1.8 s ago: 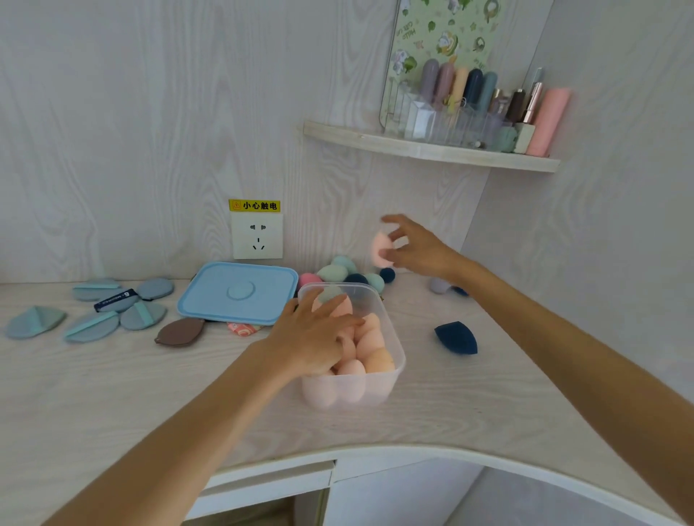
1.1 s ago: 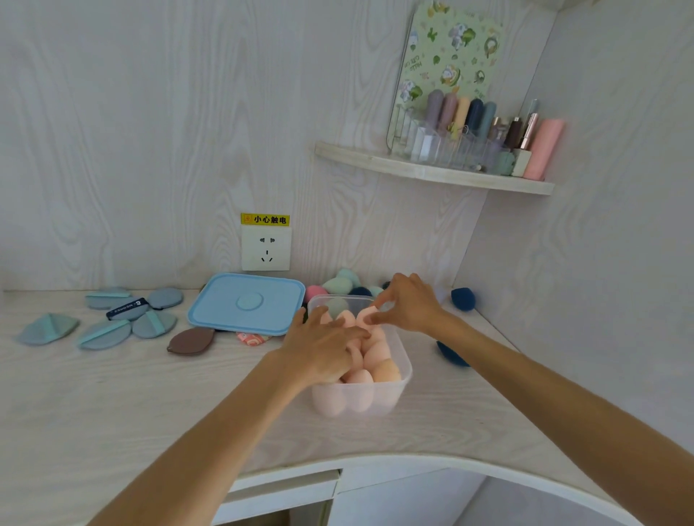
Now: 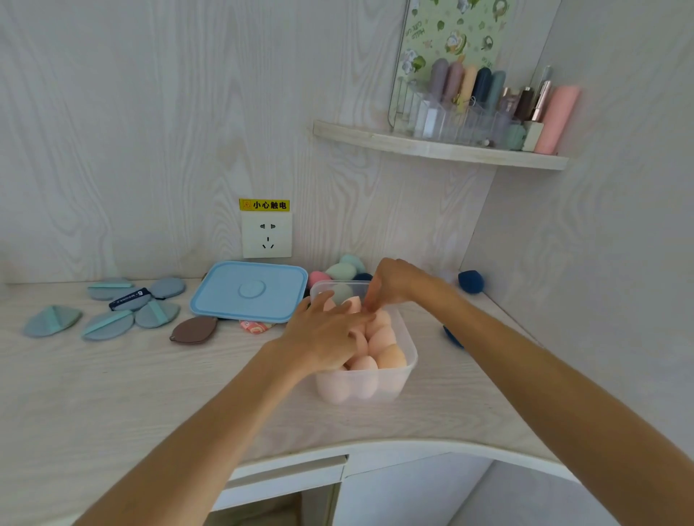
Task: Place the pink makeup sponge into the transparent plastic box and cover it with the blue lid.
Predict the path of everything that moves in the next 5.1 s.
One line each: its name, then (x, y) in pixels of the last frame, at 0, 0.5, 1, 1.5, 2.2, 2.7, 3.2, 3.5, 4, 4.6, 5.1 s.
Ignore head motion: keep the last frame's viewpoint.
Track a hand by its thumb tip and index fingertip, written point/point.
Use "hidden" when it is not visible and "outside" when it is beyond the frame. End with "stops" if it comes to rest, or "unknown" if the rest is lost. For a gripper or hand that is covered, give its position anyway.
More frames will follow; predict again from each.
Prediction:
pink makeup sponge: (369, 311) (362, 402) (362, 402) (362, 402) (362, 402) (362, 402) (362, 402) (362, 402) (362, 402) hidden hidden
transparent plastic box of pink sponges: (363, 348) (363, 348) (325, 365) (312, 381) (312, 381) (312, 381) (312, 381) (312, 381) (312, 381) (325, 402) (327, 402)
blue lid: (250, 291) (250, 291) (250, 291) (250, 291) (263, 251) (304, 288) (305, 342) (309, 352) (312, 353) (316, 355) (321, 356)
left hand: (350, 328)/(380, 306) (330, 319)/(305, 290) (268, 330)/(260, 336) (193, 269)/(205, 266) (204, 254)/(192, 258) (219, 297)/(236, 272) (239, 344)/(249, 297) (231, 346)/(251, 301) (239, 345)/(256, 304) (356, 336)/(355, 300) (336, 308)/(334, 286)
right hand: (362, 312)/(376, 294) (376, 284)/(373, 273) (397, 343)/(381, 328) (337, 270)/(341, 276) (320, 236)/(315, 240) (384, 282)/(367, 267) (370, 312)/(367, 294) (374, 322)/(363, 304) (376, 324)/(368, 299) (371, 332)/(363, 319) (373, 331)/(366, 316)

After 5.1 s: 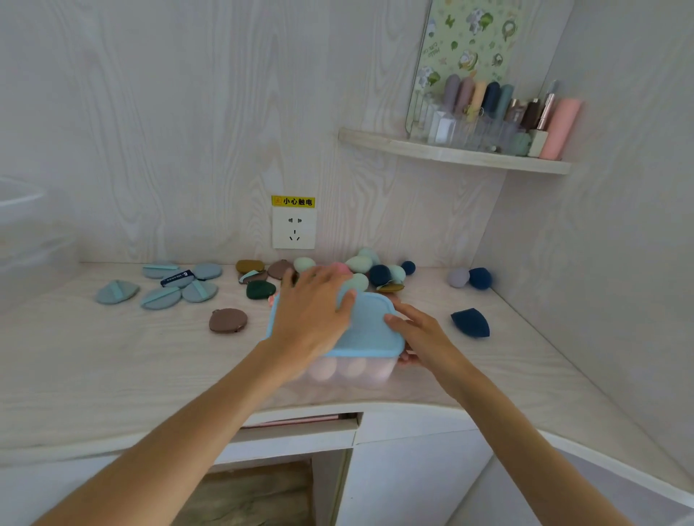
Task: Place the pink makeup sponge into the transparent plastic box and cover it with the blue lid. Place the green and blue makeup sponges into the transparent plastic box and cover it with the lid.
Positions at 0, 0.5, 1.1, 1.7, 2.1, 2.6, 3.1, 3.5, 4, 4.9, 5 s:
transparent plastic box of pink sponges: (344, 363) (334, 353) (409, 272) (438, 265) (460, 276) (471, 292) (470, 290) (470, 281) stops
blue lid: (340, 323) (335, 316) (415, 238) (437, 231) (461, 242) (471, 264) (477, 264) stops
lavender and navy sponge pair: (471, 278) (471, 278) hidden hidden (482, 302) (490, 314) (505, 309) (420, 299) stops
clear box with white-rimmed hinged lid: (16, 202) (16, 202) (16, 202) (16, 202) (16, 202) (16, 202) (16, 202) (16, 202) (16, 202) outside outside
left hand: (354, 287)/(352, 270) (284, 311)/(269, 335) (438, 265)/(420, 273) (421, 230)/(420, 252) (450, 240)/(446, 259) (466, 261)/(446, 280) (458, 253)/(450, 272) (370, 279)/(374, 281) (212, 260)/(226, 261) outside outside
right hand: (385, 310)/(379, 297) (386, 309)/(379, 310) (480, 264)/(464, 266) (455, 277)/(464, 263) (477, 308)/(475, 310) (482, 329)/(472, 303) (487, 310)/(484, 291) (408, 310)/(410, 288) (317, 288)/(316, 275) outside/(26, 208) (9, 190)/(55, 204)

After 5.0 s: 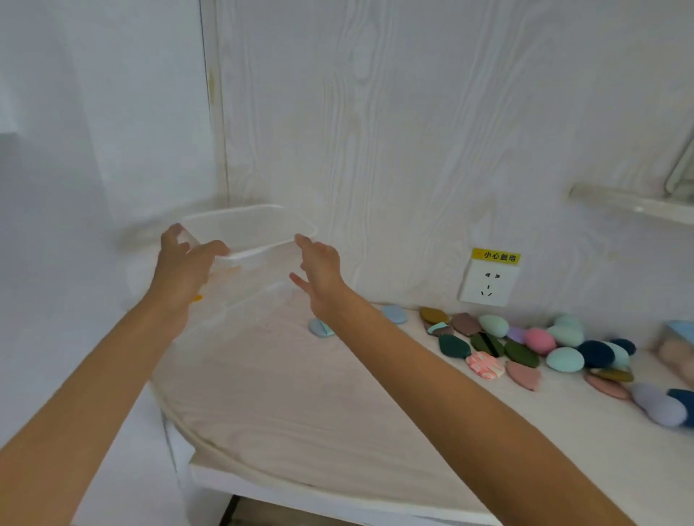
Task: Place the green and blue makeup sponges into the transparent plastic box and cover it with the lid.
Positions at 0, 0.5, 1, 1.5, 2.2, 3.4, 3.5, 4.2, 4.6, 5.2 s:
clear box with white-rimmed hinged lid: (247, 243) (461, 396) (574, 424) (457, 369) (455, 366) (459, 355) (464, 354) (463, 364) (473, 364) (473, 364)
pale green makeup sponge: (493, 324) (493, 324) (493, 324) (493, 324) (493, 324) (493, 324) (493, 324) (453, 317) (426, 345) (429, 343)
left hand: (230, 245)/(188, 226) (481, 456)/(405, 358) (584, 499)/(541, 393) (470, 432)/(416, 342) (467, 433)/(412, 336) (410, 319)/(422, 302) (414, 319)/(428, 302) (424, 321)/(440, 311) (418, 317)/(433, 315) (434, 340)/(437, 326)
right hand: (293, 236)/(307, 246) (503, 387)/(492, 383) (623, 428)/(609, 431) (480, 370)/(479, 397) (498, 358)/(501, 396) (522, 324)/(516, 314) (507, 320)/(506, 313) (460, 329)/(461, 317) (428, 347)/(429, 335) (448, 355)/(434, 344)

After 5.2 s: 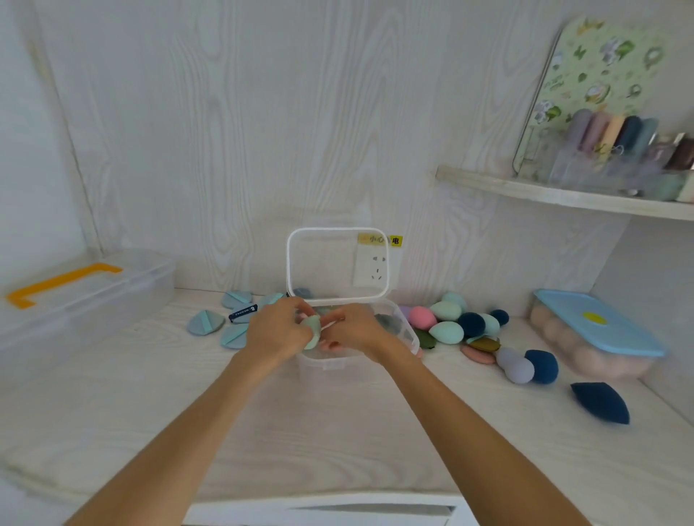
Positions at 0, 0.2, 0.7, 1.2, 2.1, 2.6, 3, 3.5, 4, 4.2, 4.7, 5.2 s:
pale green makeup sponge: (311, 331) (313, 338) (317, 340) (317, 342) (314, 349) (312, 348) (306, 345) (307, 341) (320, 371) (327, 386) stops
mint green makeup sponge: (447, 332) (447, 332) (445, 328) (335, 337) (328, 340) (327, 341) stops
pale green makeup sponge: (446, 310) (446, 310) (446, 310) (446, 310) (446, 310) (446, 310) (446, 310) (443, 290) (348, 332) (349, 335) (347, 338) (348, 341)
left hand: (311, 327)/(316, 313) (310, 334)/(316, 321) (311, 335)/(316, 317) (313, 335)/(318, 320) (302, 331)/(301, 303) (306, 336)/(337, 319) (305, 340)/(337, 321) (304, 341)/(337, 322) (319, 337)/(346, 321) (313, 340)/(341, 327) (321, 334)/(349, 313) (316, 338)/(354, 322)
right hand: (324, 341)/(315, 331) (365, 297)/(356, 288) (449, 328)/(453, 307) (336, 337)/(340, 327) (325, 345)/(333, 337) (331, 349)/(335, 336) (440, 280)/(432, 270) (444, 293)/(442, 274) (347, 348)/(351, 329) (352, 349)/(349, 330) (353, 343)/(348, 327) (408, 292)/(399, 286)

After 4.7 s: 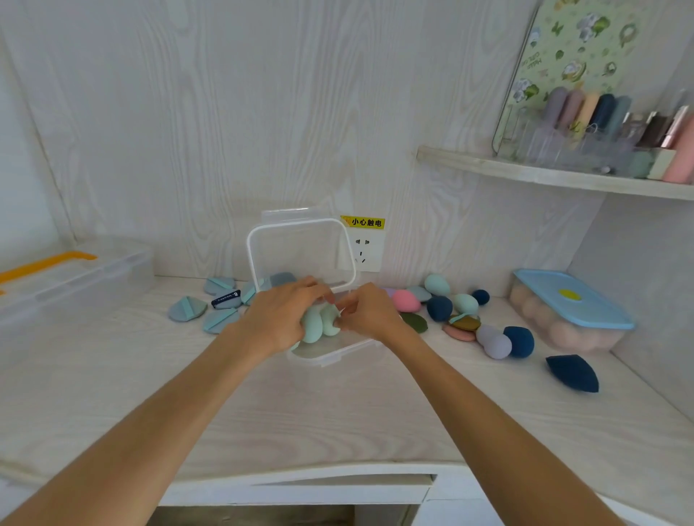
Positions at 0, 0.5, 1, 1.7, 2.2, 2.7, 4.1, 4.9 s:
clear box with white-rimmed hinged lid: (334, 336) (334, 336) (334, 336) (334, 336) (337, 346) (338, 346) (349, 338) (349, 338)
mint green makeup sponge: (311, 324) (313, 327) (314, 328) (314, 328) (337, 333) (324, 333) hidden hidden
pale green makeup sponge: (330, 319) (331, 322) (332, 322) (330, 322) (344, 324) (335, 326) hidden hidden
mint green makeup sponge: (465, 305) (465, 305) (461, 303) (345, 310) (343, 312) (345, 310) (337, 310) hidden
mint green makeup sponge: (437, 284) (437, 284) (437, 284) (437, 284) (437, 284) (437, 284) (367, 295) (347, 313)
left hand: (303, 316)/(331, 294) (299, 319)/(337, 303) (305, 317)/(341, 299) (305, 318)/(341, 297) (324, 335)/(336, 315) (325, 334)/(342, 308) (337, 330)/(340, 305) (346, 335)/(339, 305)
right hand: (337, 324)/(331, 309) (390, 272)/(380, 266) (460, 300)/(473, 295) (356, 306)/(355, 311) (347, 316)/(335, 301) (348, 310)/(352, 305) (358, 307)/(365, 286) (356, 310)/(357, 292)

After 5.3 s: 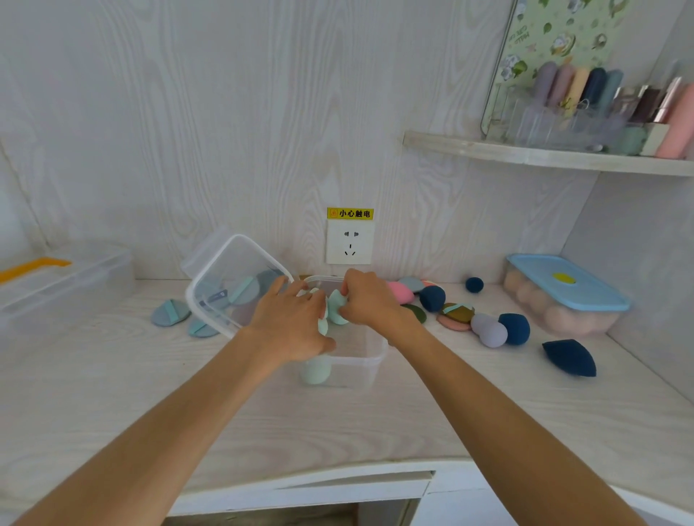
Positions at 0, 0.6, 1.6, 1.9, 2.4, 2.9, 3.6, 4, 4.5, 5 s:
mint green makeup sponge: (337, 308) (337, 314) (335, 306) (334, 306) (332, 301) (331, 295) stops
navy egg-shaped makeup sponge: (432, 297) (432, 297) (421, 274) (353, 295) (331, 316) (329, 320) (333, 321) (333, 320) (325, 313) (326, 316)
navy angled makeup sponge: (570, 357) (570, 357) (570, 357) (570, 357) (570, 357) (570, 357) (577, 363) (367, 301) (337, 339) (334, 340)
left hand: (336, 335)/(327, 305) (337, 336)/(346, 291) (336, 336)/(341, 292) (334, 336)/(332, 276) (337, 330)/(329, 274) (332, 329)/(334, 300) (328, 331)/(332, 298) (327, 329)/(333, 296) (325, 328)/(335, 301) (326, 315)/(337, 290)
right hand: (343, 305)/(345, 289) (345, 308)/(348, 286) (422, 282)/(432, 257) (354, 305)/(369, 286) (333, 327)/(336, 308) (338, 322)/(340, 298) (578, 374)/(580, 353) (371, 313)/(378, 298) (332, 332)/(346, 321) (341, 330)/(346, 328)

